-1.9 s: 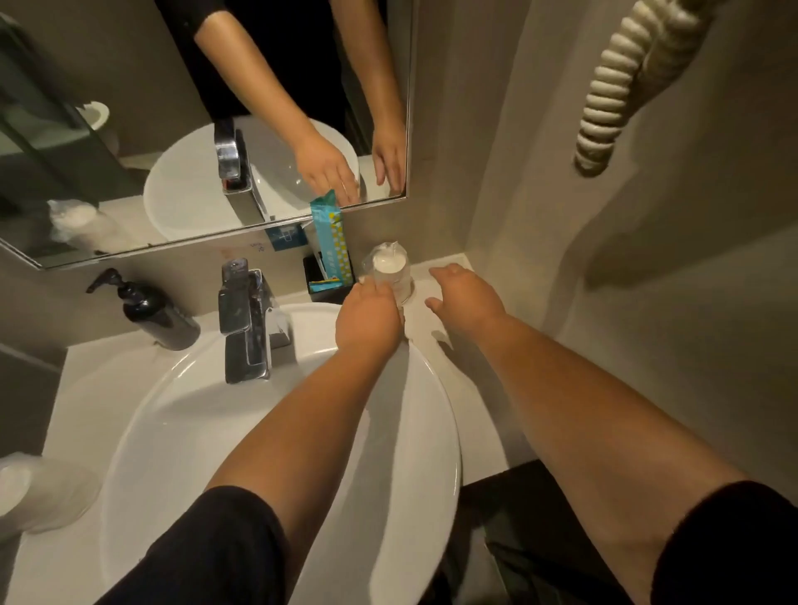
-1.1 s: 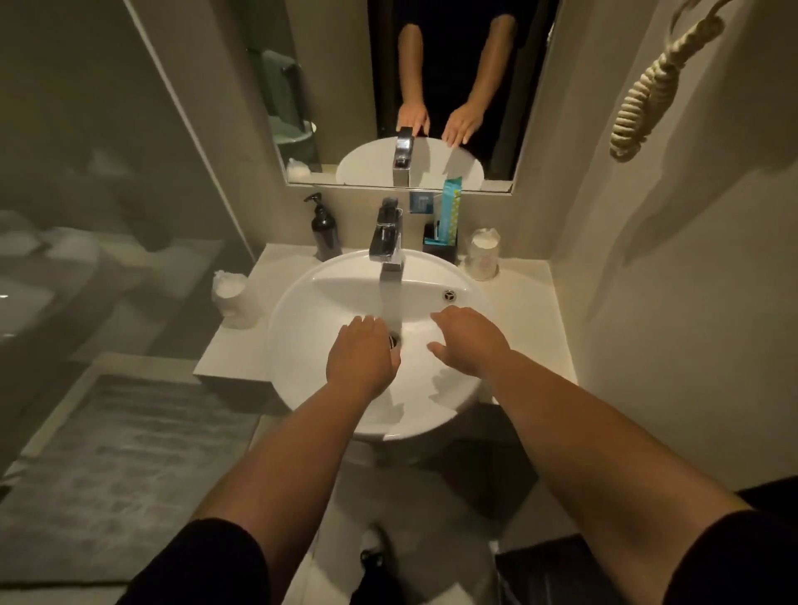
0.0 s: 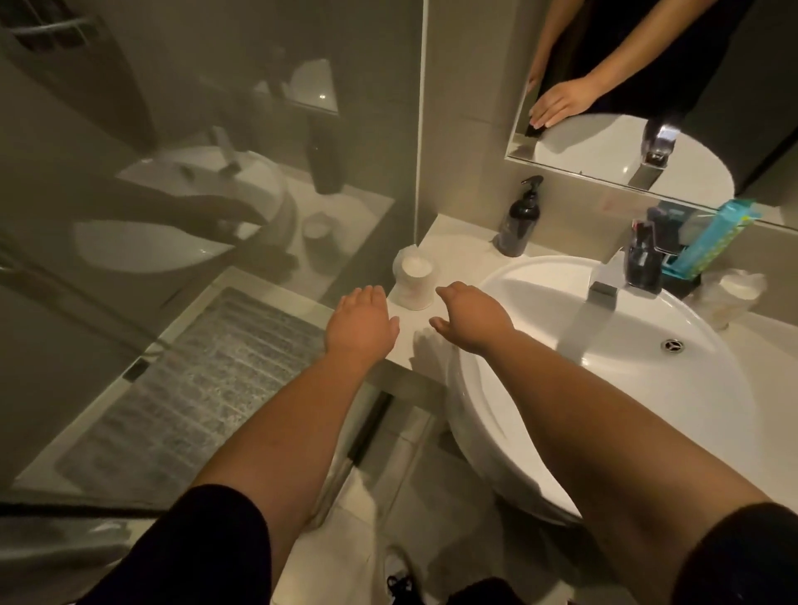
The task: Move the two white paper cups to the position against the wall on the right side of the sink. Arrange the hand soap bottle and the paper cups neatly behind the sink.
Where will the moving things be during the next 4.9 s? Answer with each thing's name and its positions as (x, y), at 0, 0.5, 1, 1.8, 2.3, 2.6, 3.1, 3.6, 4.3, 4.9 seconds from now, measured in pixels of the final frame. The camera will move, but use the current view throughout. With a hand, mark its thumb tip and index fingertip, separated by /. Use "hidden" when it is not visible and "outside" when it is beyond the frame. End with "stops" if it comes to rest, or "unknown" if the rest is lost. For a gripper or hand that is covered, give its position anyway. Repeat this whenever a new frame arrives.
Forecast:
white paper cup in plastic wrap: (415, 277) (415, 273) (415, 270) (587, 342) (778, 363) outside outside stops
left hand: (395, 314)/(375, 284) (408, 285)/(392, 265) (409, 279)/(398, 265) (584, 347)/(576, 326) (780, 366)/(768, 347) outside outside/(788, 328) outside/(790, 316) (765, 361)/(749, 345) (672, 399)/(647, 381)
right hand: (428, 319)/(435, 292) (423, 285)/(431, 259) (416, 280)/(425, 264) (585, 357)/(594, 338) (793, 379)/(792, 363) outside outside outside outside (718, 409)/(722, 384)

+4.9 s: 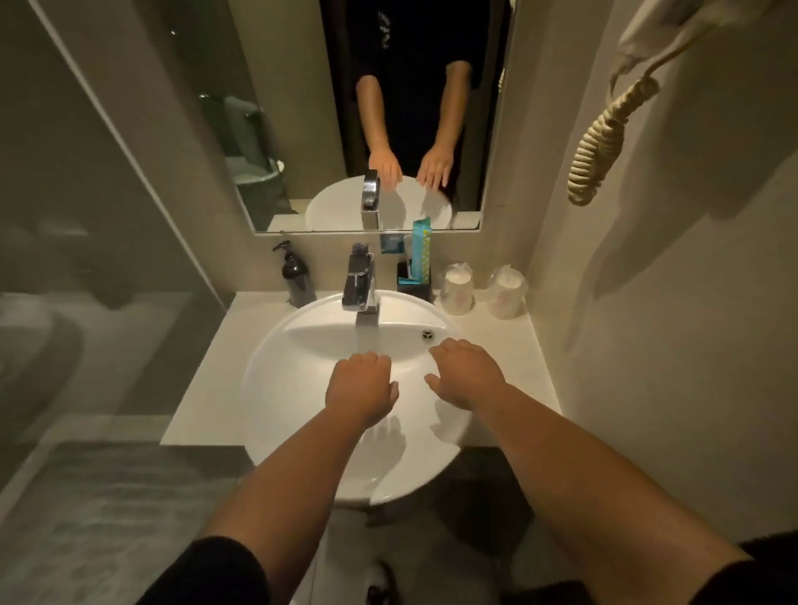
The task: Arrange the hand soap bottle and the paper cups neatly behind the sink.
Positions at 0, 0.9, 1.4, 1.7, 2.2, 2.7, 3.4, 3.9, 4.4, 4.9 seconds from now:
dark hand soap pump bottle: (297, 277) (297, 277) (297, 277) (297, 277) (297, 277) (301, 277) (316, 274) (320, 273) stops
left hand: (395, 378)/(382, 371) (239, 363)/(227, 356) (237, 326)/(227, 321) (254, 305)/(245, 300) (274, 282)/(267, 279) (290, 280)/(290, 267) (306, 278)/(304, 268) (311, 277)/(309, 263) stops
right hand: (424, 372)/(431, 352) (271, 365)/(285, 349) (273, 323)/(288, 312) (287, 303)/(300, 296) (300, 286)/(315, 278) (293, 281)/(307, 274) (317, 280)/(325, 270) (321, 278)/(328, 270) stops

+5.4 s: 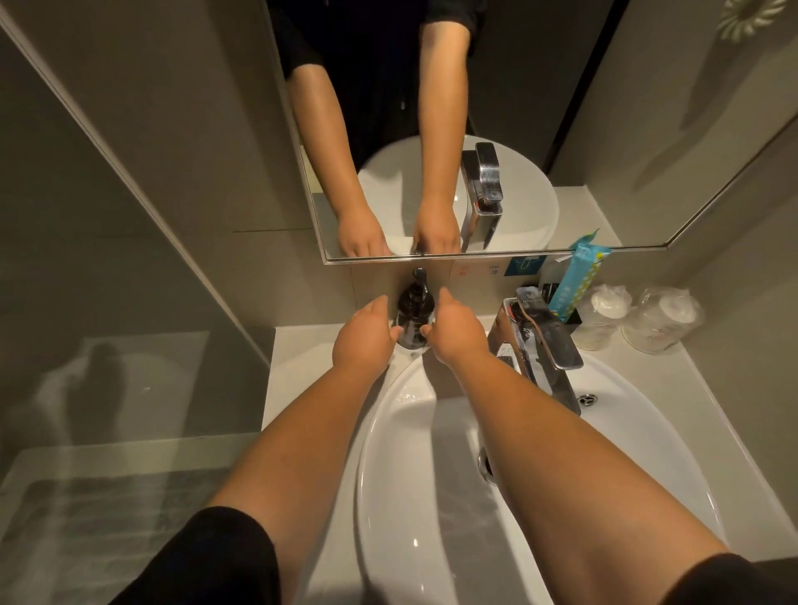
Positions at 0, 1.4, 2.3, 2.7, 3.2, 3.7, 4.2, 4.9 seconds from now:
left hand: (399, 323)/(384, 302) (513, 534)/(478, 492) (653, 577)/(612, 530) (697, 496)/(660, 445) (640, 405)/(616, 373) (595, 396)/(576, 354) (596, 392)/(572, 355) (601, 390)/(580, 349)
right hand: (425, 326)/(437, 306) (541, 524)/(539, 483) (680, 581)/(685, 520) (726, 502)/(726, 456) (676, 395)/(680, 362) (620, 323)/(617, 282) (601, 321)/(586, 294) (636, 313)/(627, 276)

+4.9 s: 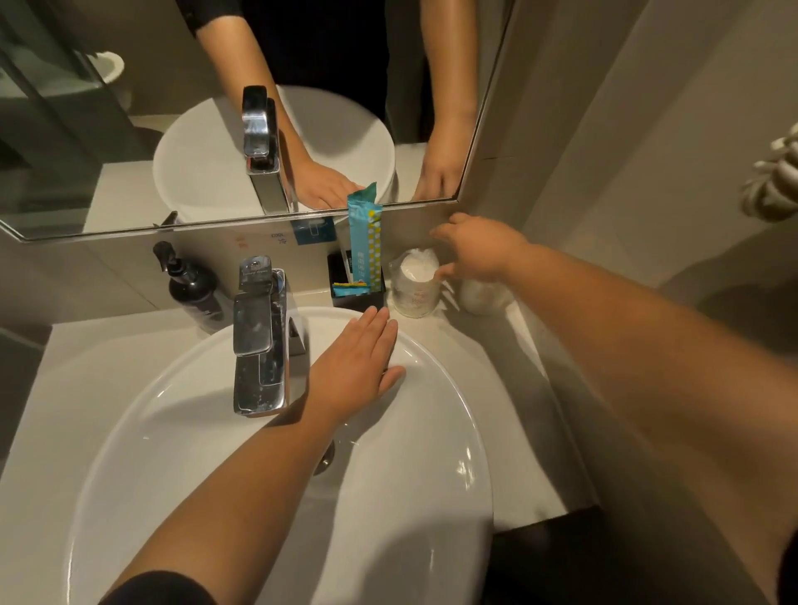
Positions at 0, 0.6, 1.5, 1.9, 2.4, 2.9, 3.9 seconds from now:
white paper cup in plastic wrap: (484, 291) (483, 281) (477, 275) (477, 275) (482, 269) stops
right hand: (436, 276)/(434, 235) (488, 285)/(495, 256) (494, 272)/(473, 257) (491, 277)/(472, 253) (505, 272)/(485, 237) (395, 289)/(389, 284) (387, 289)/(380, 288)

